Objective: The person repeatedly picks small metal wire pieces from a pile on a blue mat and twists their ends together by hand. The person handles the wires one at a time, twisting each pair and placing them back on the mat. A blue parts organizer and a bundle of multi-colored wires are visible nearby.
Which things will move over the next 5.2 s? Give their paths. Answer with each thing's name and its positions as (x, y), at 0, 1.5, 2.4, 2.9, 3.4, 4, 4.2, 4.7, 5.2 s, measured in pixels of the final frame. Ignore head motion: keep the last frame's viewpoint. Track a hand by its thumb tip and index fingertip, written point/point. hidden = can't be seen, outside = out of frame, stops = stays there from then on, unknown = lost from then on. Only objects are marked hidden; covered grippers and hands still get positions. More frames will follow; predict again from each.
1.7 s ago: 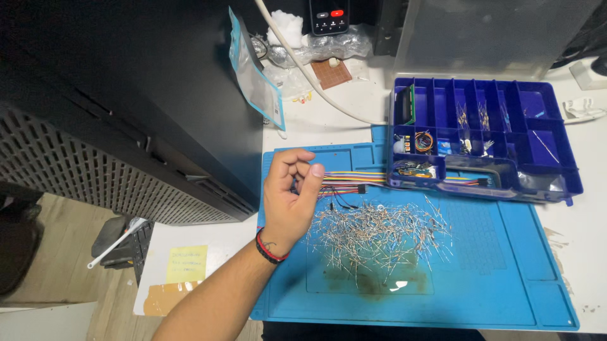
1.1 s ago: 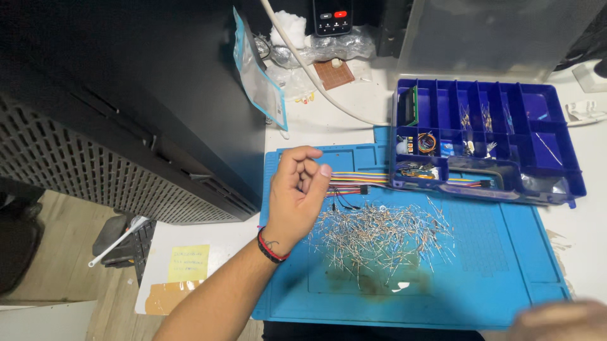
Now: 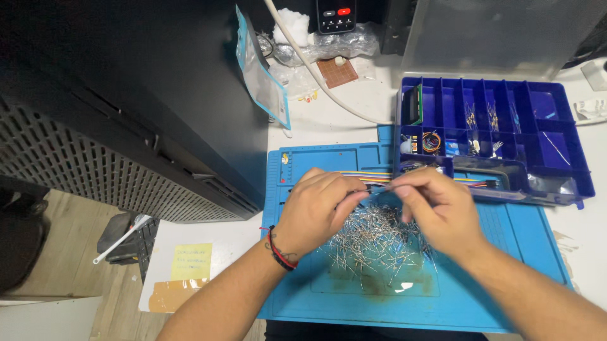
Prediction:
grey jumper wire: (377, 189) (398, 216) (386, 204) (392, 217) (378, 214) (384, 215) (386, 222) (385, 215) (387, 216)
left hand: (364, 192)/(367, 188) (378, 221)/(390, 220) (375, 209)/(388, 203) (383, 226)/(392, 222) (375, 212)/(384, 199) (379, 222)/(391, 215) (385, 227)/(392, 220) (378, 213)/(385, 211) (379, 219)/(387, 219)
right hand: (402, 188)/(393, 187) (425, 214)/(411, 214) (393, 208)/(391, 208) (395, 208)/(393, 181) (383, 220)/(377, 225) (388, 212)/(382, 206) (388, 217)/(389, 215) (391, 216)/(390, 214) (395, 217)/(403, 199)

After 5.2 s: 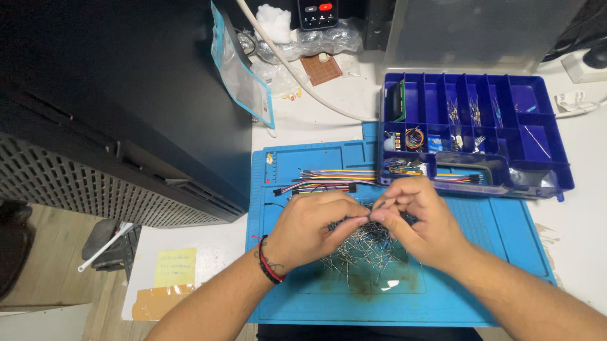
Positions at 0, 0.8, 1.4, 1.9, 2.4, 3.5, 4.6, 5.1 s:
grey jumper wire: (370, 215) (367, 207) (368, 208) (369, 211) (367, 206) (366, 204) (411, 139) (411, 140)
left hand: (362, 218)/(369, 219) (359, 212)/(364, 207) (359, 209)/(366, 207) (357, 208)/(368, 205) (358, 209)/(364, 204) (359, 207)/(360, 195) (357, 206)/(357, 195) (352, 202)/(352, 194)
right hand: (379, 215)/(386, 197) (374, 206)/(370, 203) (376, 209)/(373, 208) (373, 216)/(373, 210) (374, 205)/(371, 202) (370, 216)/(370, 193) (419, 135)/(417, 131) (412, 158)/(414, 134)

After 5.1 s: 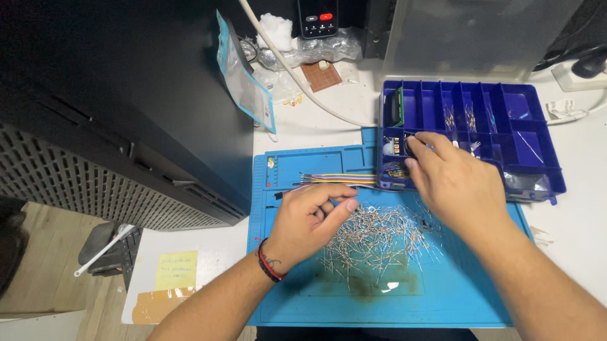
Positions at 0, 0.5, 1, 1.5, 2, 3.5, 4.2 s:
short multicolored ribbon cable: (297, 189) (297, 189) (297, 189) (297, 189) (327, 192) (328, 210) (326, 193)
left hand: (355, 203)/(354, 196) (354, 202)/(355, 198) (352, 201)/(354, 198) (307, 166)/(302, 150) (328, 201)/(316, 189) (308, 182)/(310, 184) (308, 195)/(301, 199)
right hand: (411, 161)/(413, 139) (398, 176)/(411, 146) (396, 178)/(409, 147) (397, 174)/(411, 145) (396, 181)/(400, 170) (401, 182)/(395, 175) (393, 193)/(385, 181)

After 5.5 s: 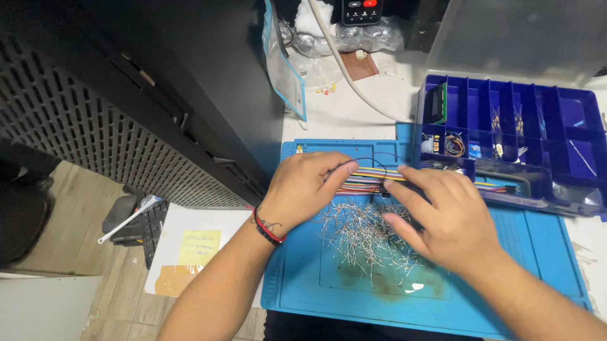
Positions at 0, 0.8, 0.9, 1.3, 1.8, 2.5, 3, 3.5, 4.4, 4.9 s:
red jumper wire: hidden (319, 218) (319, 218) (319, 218) hidden hidden (391, 195) stops
left hand: (352, 166)/(353, 169) (330, 156)/(341, 149) (325, 155)/(341, 144) (312, 137)/(327, 128) (315, 139)/(330, 131) (321, 139)/(335, 130) (385, 194)/(394, 186) (383, 189)/(391, 184) (383, 193)/(387, 182) (385, 191)/(393, 187)
right hand: (385, 216)/(392, 186) (352, 282)/(343, 219) (339, 280)/(334, 214) (332, 253)/(336, 221) (310, 227)/(314, 232) (301, 222)/(303, 219) (396, 206)/(398, 207) (392, 198)/(399, 190) (400, 197)/(387, 193) (398, 202)/(398, 187)

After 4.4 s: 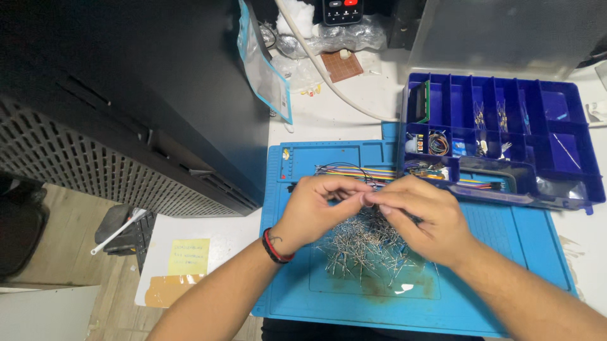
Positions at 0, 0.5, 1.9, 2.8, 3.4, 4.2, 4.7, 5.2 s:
red jumper wire: (369, 198) (373, 199) (375, 202) (376, 197) (437, 144) (433, 141) (438, 144) (438, 144)
left hand: (366, 197)/(370, 185) (367, 195)/(374, 191) (370, 200)/(379, 195) (366, 194)/(379, 190) (356, 187)/(365, 177) (379, 227)/(380, 215) (372, 197)/(386, 193) (359, 187)/(374, 171)
right hand: (382, 201)/(368, 198) (382, 205)/(382, 190) (377, 205)/(384, 199) (382, 199)/(381, 194) (444, 144)/(443, 139) (429, 156)/(434, 142) (406, 210)/(400, 203) (396, 204)/(405, 209)

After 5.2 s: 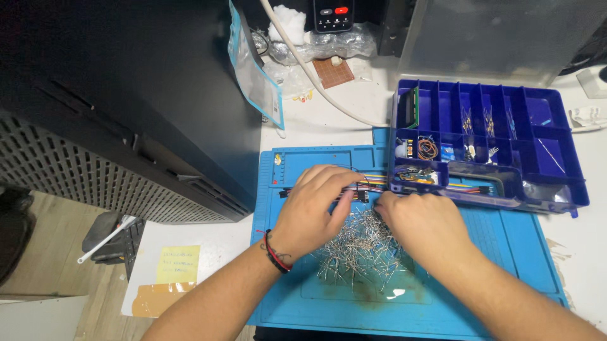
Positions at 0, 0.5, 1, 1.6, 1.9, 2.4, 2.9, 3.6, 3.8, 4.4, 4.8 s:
small metal wire piece: hidden hidden hidden (375, 221) (374, 216) (363, 200) (365, 202) stops
left hand: (350, 191)/(364, 175) (348, 195)/(358, 183) (359, 213)/(368, 202) (366, 233)/(357, 224) (367, 214)/(365, 211) (356, 200)/(360, 198) (361, 203)/(366, 198) (362, 209)/(366, 205) stops
right hand: (387, 208)/(396, 213) (388, 222)/(393, 210) (381, 226)/(389, 224) (384, 224)/(395, 222) (379, 221)/(389, 217) (372, 206)/(369, 201) (371, 202)/(368, 198) (372, 202)/(368, 207) stops

